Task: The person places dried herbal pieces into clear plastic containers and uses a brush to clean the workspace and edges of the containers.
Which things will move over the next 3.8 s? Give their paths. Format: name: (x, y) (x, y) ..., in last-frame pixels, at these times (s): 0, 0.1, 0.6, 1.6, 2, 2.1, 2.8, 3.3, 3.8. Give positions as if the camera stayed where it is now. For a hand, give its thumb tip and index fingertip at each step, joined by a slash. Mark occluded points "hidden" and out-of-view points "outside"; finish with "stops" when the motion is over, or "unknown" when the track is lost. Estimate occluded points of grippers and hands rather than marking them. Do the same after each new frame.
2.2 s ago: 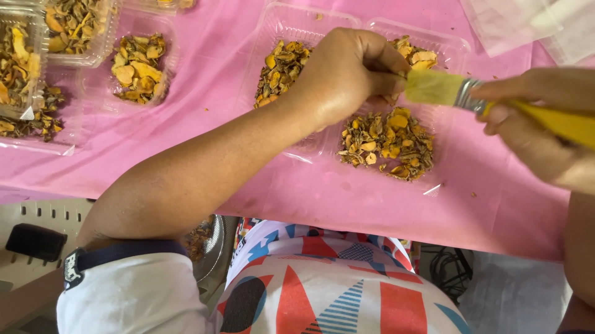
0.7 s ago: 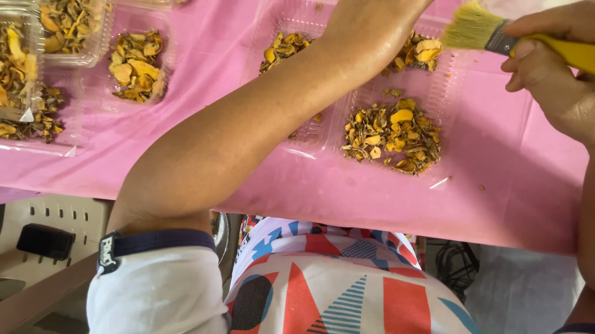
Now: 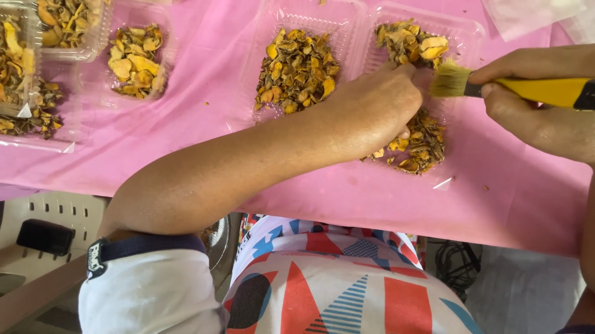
yellow-handled paintbrush: (497, 88) (498, 88) (494, 86) (486, 127) (497, 108) (507, 97) (493, 121) (498, 116) (529, 89)
pinch of dried herb slices: hidden hidden hidden (392, 108) (399, 94) (400, 91) (404, 88) (405, 76) (411, 84)
left hand: (390, 113)/(422, 100) (394, 110)/(416, 116) (367, 142)/(377, 150) (377, 108)/(403, 89) (397, 103)/(408, 81) (393, 97)/(405, 76) (396, 96)/(402, 71) (402, 82)/(398, 39) (406, 93)/(410, 48)
right hand: (494, 87)/(469, 85) (494, 87)/(470, 84) (492, 85)/(469, 79) (475, 130)/(453, 125) (503, 105)/(474, 102) (522, 94)/(489, 86) (504, 129)/(468, 116) (509, 124)/(478, 108) (540, 105)/(517, 79)

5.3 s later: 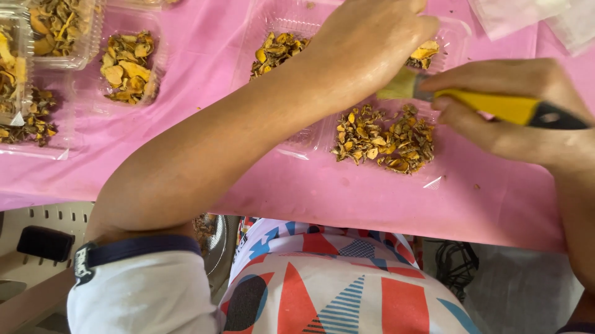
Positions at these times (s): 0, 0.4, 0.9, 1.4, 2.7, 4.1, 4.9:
yellow-handled paintbrush: (454, 95) (489, 82) (483, 92) (482, 94) (531, 95) (520, 112) (530, 60)
pinch of dried herb slices: hidden hidden hidden hidden (394, 94) (395, 89) (407, 19)
left hand: (392, 58)/(399, 52) (387, 122)/(388, 129) (389, 132)/(389, 149) (362, 140)/(378, 148) (386, 110)/(407, 71) (397, 84)/(392, 45) (411, 30)/(412, 21)
right hand: (441, 103)/(427, 84) (491, 87)/(466, 72) (482, 91)/(456, 90) (479, 87)/(456, 86) (547, 107)/(529, 77) (530, 114)/(509, 98) (545, 60)/(516, 44)

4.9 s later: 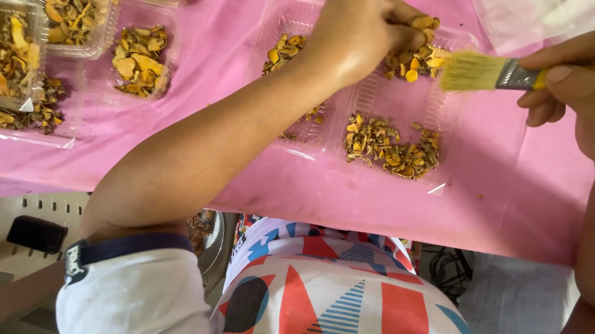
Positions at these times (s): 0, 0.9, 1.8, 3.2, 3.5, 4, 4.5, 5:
yellow-handled paintbrush: (537, 76) (493, 103) (500, 100) (486, 131) (480, 138) (503, 107) (502, 101) (497, 103)
pinch of dried herb slices: hidden hidden hidden (399, 109) (400, 102) (406, 80) (408, 36) hidden
left hand: (426, 40)/(427, 32) (411, 36)/(417, 32) (415, 146)/(411, 161) (403, 106)/(406, 91) (400, 99)/(403, 85) (403, 81)/(406, 65) (385, 69)/(389, 33) (411, 57)/(400, 28)
right hand: (552, 77)/(525, 60) (487, 102)/(464, 95) (500, 101)/(470, 94) (494, 132)/(468, 122) (487, 134)/(456, 126) (502, 128)/(484, 93) (512, 106)/(481, 85) (501, 106)/(474, 92)

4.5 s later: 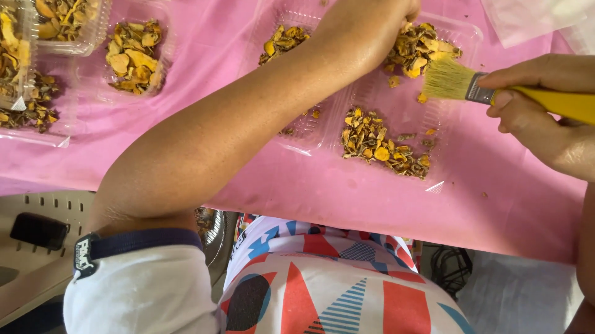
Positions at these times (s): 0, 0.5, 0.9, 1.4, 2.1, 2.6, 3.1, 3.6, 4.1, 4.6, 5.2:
yellow-handled paintbrush: (504, 93) (498, 95) (486, 114) (488, 110) (484, 112) (486, 114) (490, 110) (509, 96) (479, 133) (485, 144) (474, 157)
pinch of dried herb slices: hidden hidden hidden hidden hidden hidden hidden (401, 124) (394, 89) (398, 90) (408, 46)
left hand: (383, 60)/(386, 23) (410, 48)/(397, 17) (396, 92)/(390, 94) (374, 118)/(382, 118) (345, 151)/(359, 164) (354, 139)/(361, 157) (369, 133)/(368, 149) (367, 118)/(383, 124) (396, 110)/(402, 97) (401, 106)/(401, 92) (406, 63)/(402, 40)
right hand: (514, 98)/(482, 77) (503, 98)/(474, 84) (483, 111)/(454, 106) (485, 110)/(460, 105) (479, 110)/(459, 105) (479, 110)/(458, 101) (485, 109)/(466, 104) (498, 101)/(484, 84) (473, 137)/(454, 125) (497, 155)/(466, 129) (467, 167)/(441, 153)

